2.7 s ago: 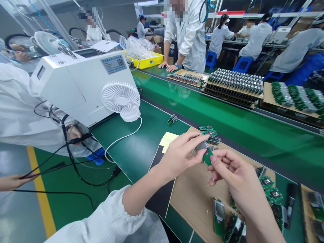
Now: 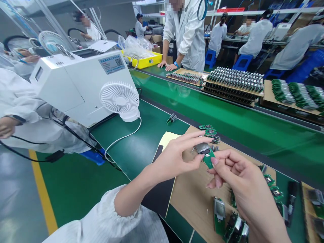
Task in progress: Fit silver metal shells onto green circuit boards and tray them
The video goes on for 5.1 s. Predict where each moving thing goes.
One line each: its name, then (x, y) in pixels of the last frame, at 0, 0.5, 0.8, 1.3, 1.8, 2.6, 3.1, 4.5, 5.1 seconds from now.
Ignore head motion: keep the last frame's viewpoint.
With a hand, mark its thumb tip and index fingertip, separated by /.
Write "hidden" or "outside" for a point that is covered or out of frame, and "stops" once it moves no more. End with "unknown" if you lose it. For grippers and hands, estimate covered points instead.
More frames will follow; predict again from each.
green circuit board with silver shell: (206, 153) (200, 152) (193, 147) (175, 118) (174, 118) (176, 120) (174, 119) stops
yellow backing sheet with black tape strips: (161, 184) (161, 184) (161, 184) (161, 184) (161, 184) (161, 184) (161, 184) (161, 184) (156, 173)
left hand: (202, 156)/(215, 142) (198, 157)/(206, 142) (196, 145)/(196, 140) (180, 121)/(176, 118) (177, 119)/(173, 113) (179, 121)/(176, 113) (178, 121)/(176, 114) (177, 118)/(171, 112) (169, 153)/(163, 153)
right hand: (210, 156)/(210, 161) (206, 157)/(205, 163) (198, 155)/(196, 157) (208, 166)/(199, 156) (212, 164)/(201, 155) (204, 169)/(196, 158) (203, 167)/(195, 159) (203, 165)/(196, 158) (194, 170)/(187, 162)

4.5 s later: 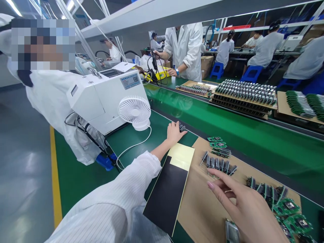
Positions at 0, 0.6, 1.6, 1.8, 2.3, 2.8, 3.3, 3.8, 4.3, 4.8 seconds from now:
green circuit board with silver shell: (232, 233) (232, 233) (232, 233) (232, 233) (232, 233) (232, 233) (232, 233) (232, 233) (231, 234) (206, 170)
yellow backing sheet with black tape strips: (171, 187) (168, 185) (194, 193) (195, 197) (192, 194) (186, 193) (191, 198) (172, 171) (167, 168) (167, 168)
small black tape strip: hidden hidden hidden hidden hidden hidden (195, 182) (245, 167) (267, 168) (224, 169)
left hand: (186, 129)/(180, 123) (178, 164)/(172, 164) (196, 175)/(189, 198) (196, 172)/(185, 194) (198, 176)/(187, 196) (189, 167)/(180, 188) (192, 164)/(178, 184) (175, 144)/(174, 144) outside/(235, 227) (212, 172)/(207, 153)
right hand: (214, 181)/(206, 172) (204, 184)/(196, 175) (208, 176)/(205, 180) (209, 175)/(205, 175) (203, 182)/(204, 185) (198, 179)/(199, 173) (204, 179)/(203, 181) (252, 169)/(255, 172) (274, 170)/(275, 174) (234, 171)/(236, 175)

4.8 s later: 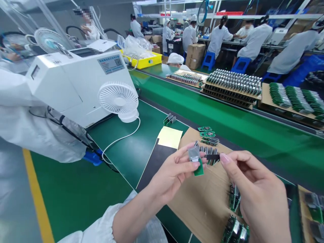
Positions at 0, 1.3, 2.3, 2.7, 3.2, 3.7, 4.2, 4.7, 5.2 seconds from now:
green circuit board with silver shell: (196, 159) (184, 161) (179, 148) (182, 153) (187, 157) (191, 150) (191, 156) (190, 157) (187, 158)
small black tape strip: (213, 157) (193, 162) (190, 153) (192, 155) (196, 155) (198, 151) (197, 158) stops
left hand: (202, 161)/(196, 143) (200, 165)/(191, 137) (191, 151)/(183, 137) (189, 153)/(192, 140) (192, 155)/(200, 145) (197, 153)/(191, 127) (199, 159)/(198, 133) (198, 163)/(201, 137) (197, 161)/(200, 139)
right hand: (222, 158)/(223, 162) (199, 161)/(200, 171) (187, 162)/(189, 163) (192, 162)/(193, 171) (197, 162)/(198, 171) (198, 161)/(196, 167) (200, 157)/(197, 165) (199, 158)/(198, 168) (197, 159)/(200, 170)

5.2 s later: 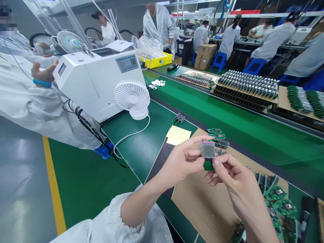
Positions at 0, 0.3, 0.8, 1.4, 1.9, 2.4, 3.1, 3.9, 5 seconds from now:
green circuit board with silver shell: (208, 154) (210, 152) (213, 150) (215, 154) (221, 156) (221, 157) (224, 150) (193, 144) (177, 117)
small black tape strip: (209, 159) (210, 156) (211, 151) (211, 153) (217, 152) (216, 153) (218, 150) hidden hidden
left hand: (210, 160)/(213, 139) (212, 157)/(211, 136) (211, 153)/(213, 133) (213, 154)/(221, 140) (218, 153)/(225, 141) (214, 156)/(226, 145) (216, 152)/(226, 130) (195, 135)/(194, 132) (180, 115)/(177, 113)
right hand: (210, 158)/(211, 170) (214, 156)/(209, 163) (214, 157)/(210, 157) (214, 163)/(211, 162) (218, 163)/(214, 164) (220, 162)/(218, 165) (223, 159)/(218, 160) (203, 161)/(199, 155) (205, 166)/(197, 161)

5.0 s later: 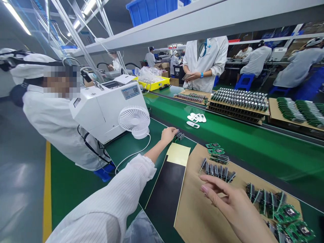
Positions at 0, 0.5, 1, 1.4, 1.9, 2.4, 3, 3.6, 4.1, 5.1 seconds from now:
green circuit board with silver shell: hidden hidden hidden hidden hidden hidden hidden hidden outside (215, 172)
yellow backing sheet with black tape strips: (169, 188) (169, 188) (169, 188) (194, 203) (199, 202) (197, 210) (196, 210) (204, 209) (187, 182) (176, 173)
small black tape strip: hidden hidden hidden hidden (190, 179) (193, 182) (192, 183) (202, 173) outside (227, 176)
left hand: (180, 132)/(176, 130) (183, 137)/(180, 130) (173, 145)/(165, 140) (185, 167)/(182, 176) (198, 187)/(197, 196) (198, 186)/(187, 203) (195, 187)/(194, 202) (190, 169)/(185, 191) (195, 164)/(194, 161) (214, 165)/(211, 153)
right hand: (204, 185)/(197, 180) (202, 186)/(196, 181) (203, 183)/(197, 179) (195, 182)/(190, 181) (198, 180)/(193, 176) (198, 181)/(197, 183) (198, 181)/(195, 184) (208, 175)/(210, 179) outside (236, 177)/(236, 180)

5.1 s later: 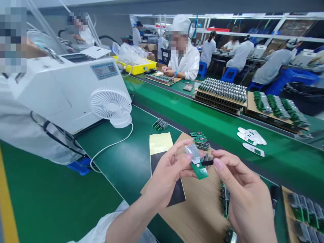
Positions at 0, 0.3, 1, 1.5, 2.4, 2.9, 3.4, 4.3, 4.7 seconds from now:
green circuit board with silver shell: (196, 161) (192, 159) (190, 161) (188, 160) (185, 160) (190, 163) (191, 164) (191, 165) (189, 162)
small black tape strip: (208, 163) (198, 164) (195, 164) (194, 162) (190, 161) (194, 161) stops
left hand: (196, 154)/(194, 141) (202, 172)/(194, 140) (202, 168)/(195, 141) (198, 164)/(194, 142) (190, 158)/(193, 145) (190, 161)/(198, 150) (189, 165)/(202, 152) (189, 165)/(203, 151) (195, 161)/(203, 149)
right hand: (215, 164)/(215, 166) (205, 163)/(205, 168) (201, 163)/(201, 168) (199, 161)/(200, 166) (191, 166)/(192, 172) (198, 163)/(198, 169) (200, 167)/(200, 171) (201, 168)/(200, 175) (199, 166)/(199, 171)

